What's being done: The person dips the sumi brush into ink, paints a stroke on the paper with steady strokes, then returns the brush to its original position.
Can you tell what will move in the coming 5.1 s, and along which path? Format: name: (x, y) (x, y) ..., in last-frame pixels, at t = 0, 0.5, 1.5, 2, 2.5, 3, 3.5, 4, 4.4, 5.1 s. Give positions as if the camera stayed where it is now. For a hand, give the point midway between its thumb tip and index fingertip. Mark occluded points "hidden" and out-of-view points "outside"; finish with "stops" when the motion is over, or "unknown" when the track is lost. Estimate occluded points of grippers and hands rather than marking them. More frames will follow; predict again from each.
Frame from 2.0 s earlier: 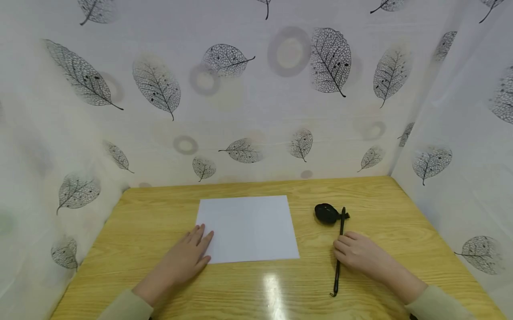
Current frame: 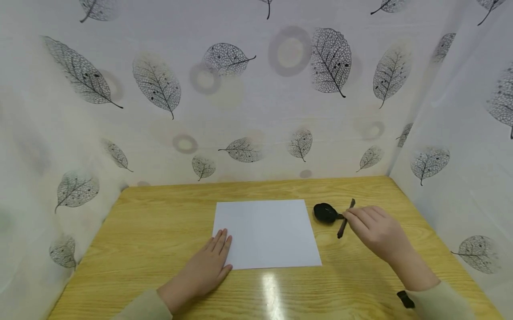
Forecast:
black sumi brush: (346, 219) (352, 211) (357, 202) (363, 201) (369, 200) (375, 200) (378, 201) (381, 201) stops
right hand: (349, 214) (350, 208) (349, 203) (353, 203) (362, 201) (370, 199) (372, 201) (375, 201) stops

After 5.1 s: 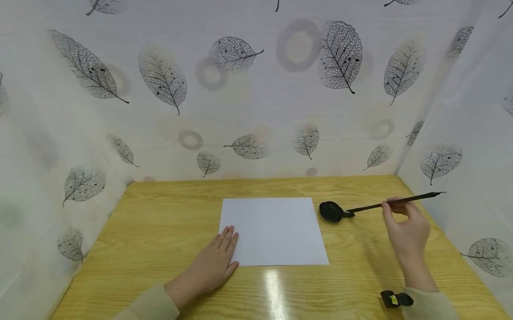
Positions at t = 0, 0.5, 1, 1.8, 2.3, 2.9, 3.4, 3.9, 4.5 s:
black sumi brush: (393, 202) (388, 202) (389, 202) (388, 202) (395, 201) (382, 195) (366, 193) (352, 193) (333, 192)
right hand: (387, 202) (381, 202) (383, 202) (383, 202) (388, 201) (374, 194) (358, 192) (344, 193) (326, 192)

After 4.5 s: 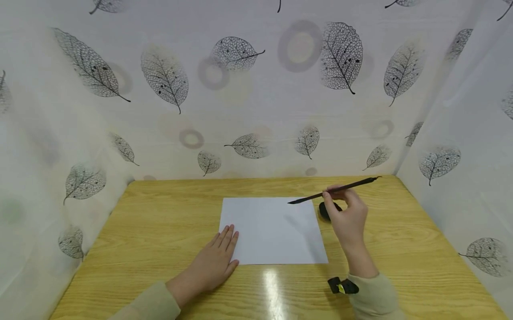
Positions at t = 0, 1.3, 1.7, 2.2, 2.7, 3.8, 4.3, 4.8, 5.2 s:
black sumi brush: (333, 191) (295, 195) (283, 199) (278, 201) (272, 202) stops
right hand: (326, 191) (289, 196) (278, 200) (273, 202) (268, 202) stops

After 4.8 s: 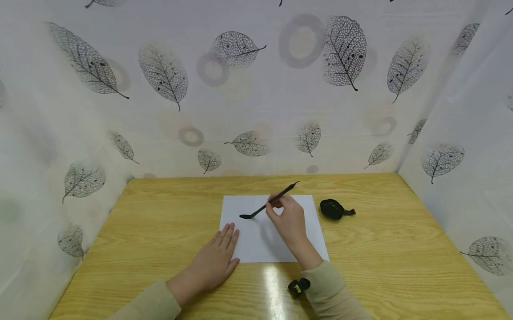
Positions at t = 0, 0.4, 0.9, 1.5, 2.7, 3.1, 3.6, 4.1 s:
black sumi brush: (271, 201) (273, 201) (280, 198) (289, 198) (314, 198) (320, 198) (327, 200) (331, 200)
right hand: (268, 203) (269, 202) (275, 200) (284, 199) (310, 199) (315, 200) (322, 201) (324, 202)

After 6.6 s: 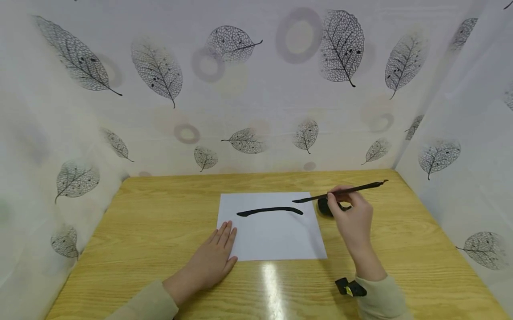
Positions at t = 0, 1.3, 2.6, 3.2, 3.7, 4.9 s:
black sumi brush: (338, 193) (355, 207) (349, 240) (343, 238) (341, 240) hidden
right hand: (331, 193) (350, 203) (348, 238) (343, 242) (340, 242) unknown

